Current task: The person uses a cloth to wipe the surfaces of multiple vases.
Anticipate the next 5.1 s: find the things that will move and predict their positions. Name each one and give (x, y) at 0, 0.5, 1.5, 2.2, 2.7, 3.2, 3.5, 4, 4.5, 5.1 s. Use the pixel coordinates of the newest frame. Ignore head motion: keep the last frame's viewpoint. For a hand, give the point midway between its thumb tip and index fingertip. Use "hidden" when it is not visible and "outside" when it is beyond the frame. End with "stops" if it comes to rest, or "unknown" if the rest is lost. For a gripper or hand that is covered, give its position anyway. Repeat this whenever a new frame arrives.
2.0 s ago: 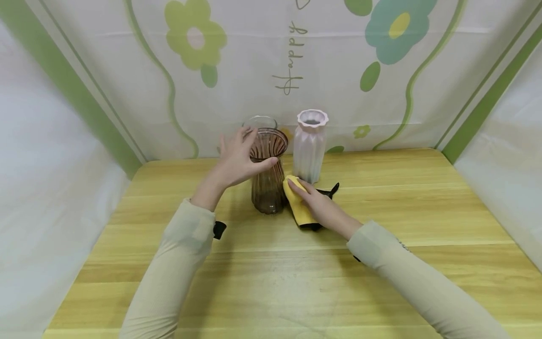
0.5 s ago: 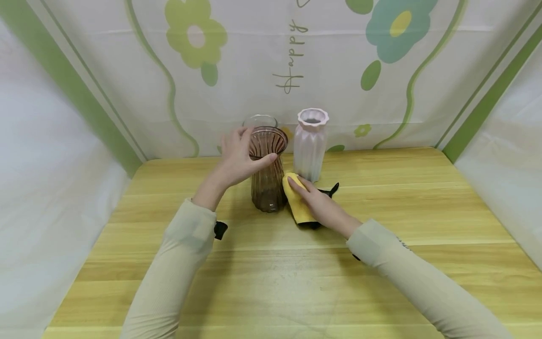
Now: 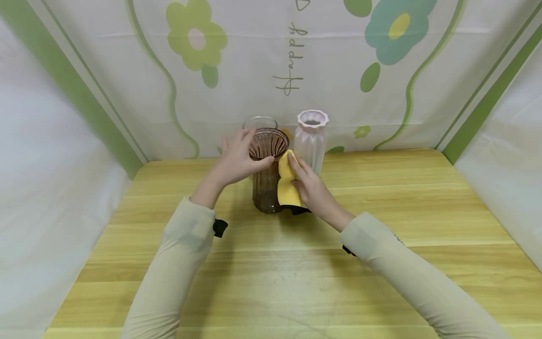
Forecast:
yellow cloth with black backing: (288, 183) (292, 194) (288, 182) (296, 200) (288, 184) (285, 187) (293, 200) (286, 184) (285, 189) (289, 190)
right hand: (290, 167) (290, 180) (289, 165) (293, 189) (289, 170) (283, 177) (289, 192) (286, 174) (285, 180) (289, 181)

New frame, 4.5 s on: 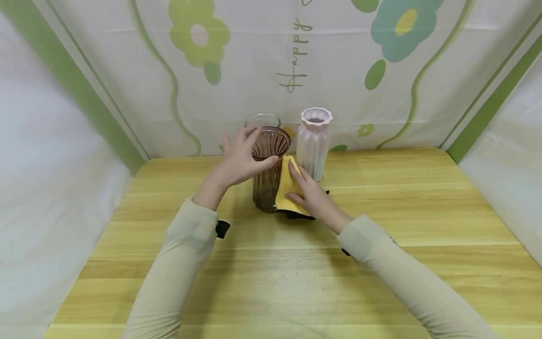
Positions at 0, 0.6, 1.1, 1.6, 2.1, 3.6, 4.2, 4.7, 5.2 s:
yellow cloth with black backing: (288, 187) (292, 189) (287, 181) (294, 197) (286, 179) (285, 182) (290, 193) (283, 179) (289, 194)
right hand: (287, 179) (291, 180) (287, 169) (293, 187) (289, 166) (285, 169) (289, 181) (286, 166) (288, 183)

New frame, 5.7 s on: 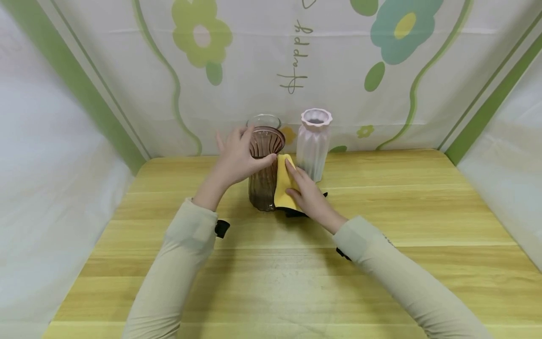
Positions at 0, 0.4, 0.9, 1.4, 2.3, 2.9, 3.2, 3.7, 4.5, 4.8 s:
brown ribbed glass vase: (263, 175) (259, 175) (261, 176) (265, 177) (263, 177) (264, 179) (259, 177) (247, 177) (235, 163) (229, 155)
left hand: (265, 137) (263, 141) (267, 141) (265, 138) (263, 141) (259, 142) (251, 142) (234, 140) (220, 127) (217, 120)
right hand: (286, 175) (284, 167) (286, 181) (287, 178) (285, 178) (287, 182) (287, 181) (291, 180) (290, 186) (290, 186)

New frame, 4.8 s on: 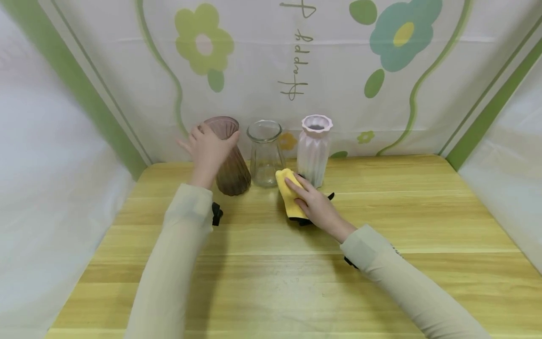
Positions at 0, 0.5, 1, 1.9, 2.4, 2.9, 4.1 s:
brown ribbed glass vase: (230, 162) (228, 158) (218, 147) stops
clear glass vase: (267, 154) (267, 154) (267, 154) (270, 157) (270, 156) (270, 157) (266, 175)
left hand: (218, 126) (216, 121) (227, 108) (264, 129) (263, 129) (264, 131) (259, 151)
right hand: (291, 191) (291, 191) (291, 192) (293, 195) (293, 195) (296, 192) (299, 179)

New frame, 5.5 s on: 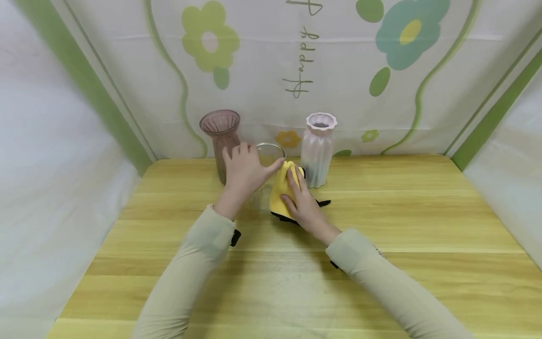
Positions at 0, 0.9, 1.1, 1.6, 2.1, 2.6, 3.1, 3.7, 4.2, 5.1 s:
yellow cloth with black backing: (284, 191) (290, 196) (288, 189) (287, 193) (292, 196) (289, 189) (295, 198) (292, 188) stops
right hand: (285, 182) (290, 186) (289, 180) (288, 183) (291, 187) (290, 179) (293, 189) (293, 179) stops

